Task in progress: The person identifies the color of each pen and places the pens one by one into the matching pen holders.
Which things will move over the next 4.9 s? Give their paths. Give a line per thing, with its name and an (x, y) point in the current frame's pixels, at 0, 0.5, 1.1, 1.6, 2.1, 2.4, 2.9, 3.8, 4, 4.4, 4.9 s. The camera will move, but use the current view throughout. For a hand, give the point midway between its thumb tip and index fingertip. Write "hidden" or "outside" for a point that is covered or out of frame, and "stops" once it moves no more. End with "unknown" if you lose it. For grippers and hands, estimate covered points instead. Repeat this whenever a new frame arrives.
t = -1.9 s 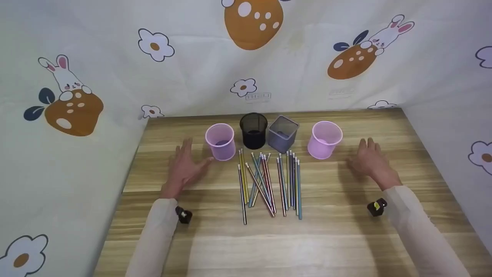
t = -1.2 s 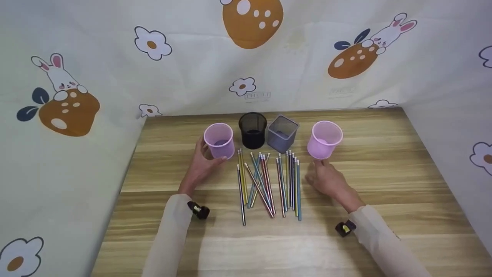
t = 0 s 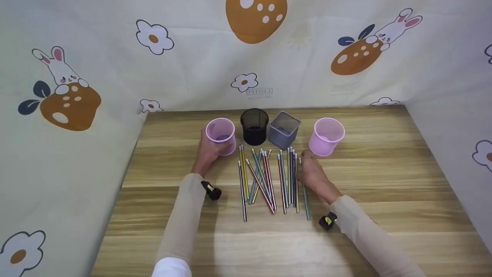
teal striped pencil: (304, 189) (296, 177) (263, 138) (246, 108) (236, 114) (235, 123) (234, 125) (226, 119) stops
right hand: (298, 166) (282, 155) (256, 121) (246, 89) (238, 96) (235, 108) (236, 112) (250, 129) (251, 142) (252, 157) (254, 157)

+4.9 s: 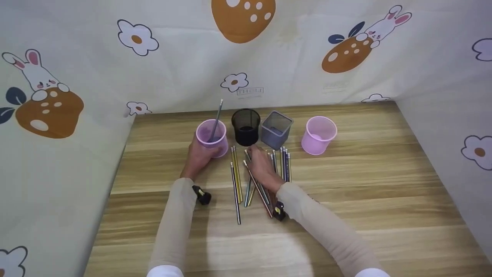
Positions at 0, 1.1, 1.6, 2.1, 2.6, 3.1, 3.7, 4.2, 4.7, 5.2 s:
teal striped pencil: (255, 175) (245, 150) (233, 124) (229, 113) (224, 116) (224, 124) (219, 120) stops
left hand: (211, 140) (210, 140) (210, 141) (210, 141) (210, 141) (210, 141) (210, 141) (210, 142) (211, 141) (205, 155)
right hand: (247, 158) (234, 126) (227, 97) (227, 88) (227, 96) (225, 110) (229, 108) (237, 121) (245, 136) (254, 145)

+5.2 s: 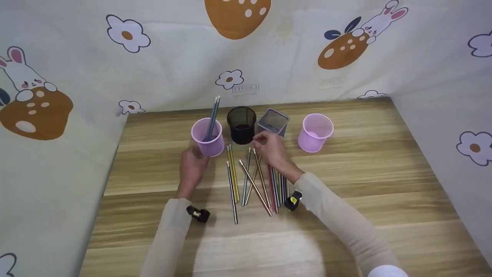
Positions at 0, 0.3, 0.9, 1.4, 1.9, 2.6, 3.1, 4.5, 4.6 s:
red striped pencil: (261, 178) (261, 178) (261, 178) (261, 177) (265, 169) (260, 108) (254, 103) (256, 115) (255, 114)
left hand: (201, 154) (213, 162) (232, 133) (235, 126) (237, 125) (241, 124) stops
right hand: (250, 144) (256, 151) (254, 161) (254, 161) (255, 150) (259, 86) (255, 85) (263, 109) (261, 115)

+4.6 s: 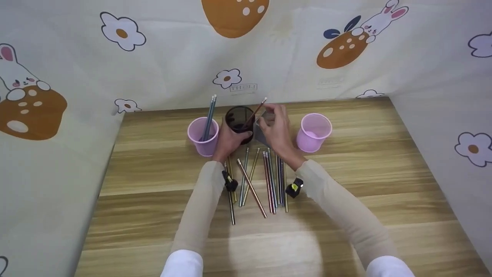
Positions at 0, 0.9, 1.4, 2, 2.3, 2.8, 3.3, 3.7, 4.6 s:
red striped pencil: (251, 189) (252, 188) (257, 187) (260, 147) (259, 129) (254, 102) (253, 113) stops
right hand: (259, 115) (238, 169) (244, 164) (253, 123) (257, 103) (263, 81) (258, 101) (263, 102) (259, 157)

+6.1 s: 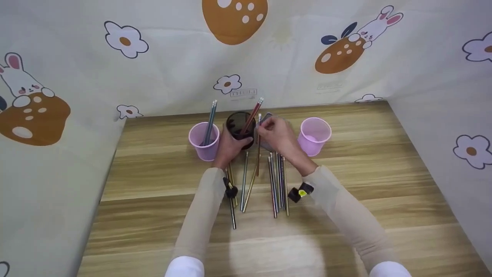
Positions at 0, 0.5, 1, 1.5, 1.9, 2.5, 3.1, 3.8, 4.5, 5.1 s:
red striped pencil: (258, 145) (262, 104) (259, 107) (255, 116) stops
red striped pencil: (272, 187) (272, 187) (272, 187) (272, 187) (272, 187) (272, 187) (272, 187) (270, 189) (261, 147) (263, 105)
right hand: (257, 131) (266, 84) (266, 88) (258, 106) (260, 106) (262, 143) (269, 168) (266, 170) (259, 118) (274, 86)

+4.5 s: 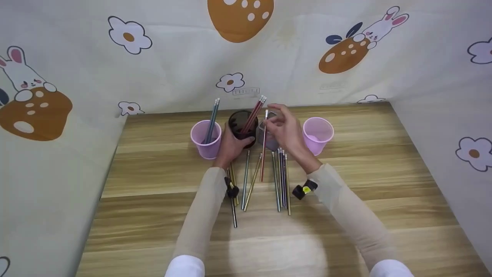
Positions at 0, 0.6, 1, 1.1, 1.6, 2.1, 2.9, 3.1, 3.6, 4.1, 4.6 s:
red striped pencil: (264, 146) (266, 103) (260, 113) (258, 114) stops
left hand: (241, 130) (241, 130) (241, 130) (241, 129) (241, 130) (240, 130) (240, 147) (238, 148) (226, 166) (221, 174) (222, 172)
right hand: (262, 117) (277, 85) (268, 98) (266, 101) (264, 105) (268, 107) (285, 119) (282, 125) (278, 130) stops

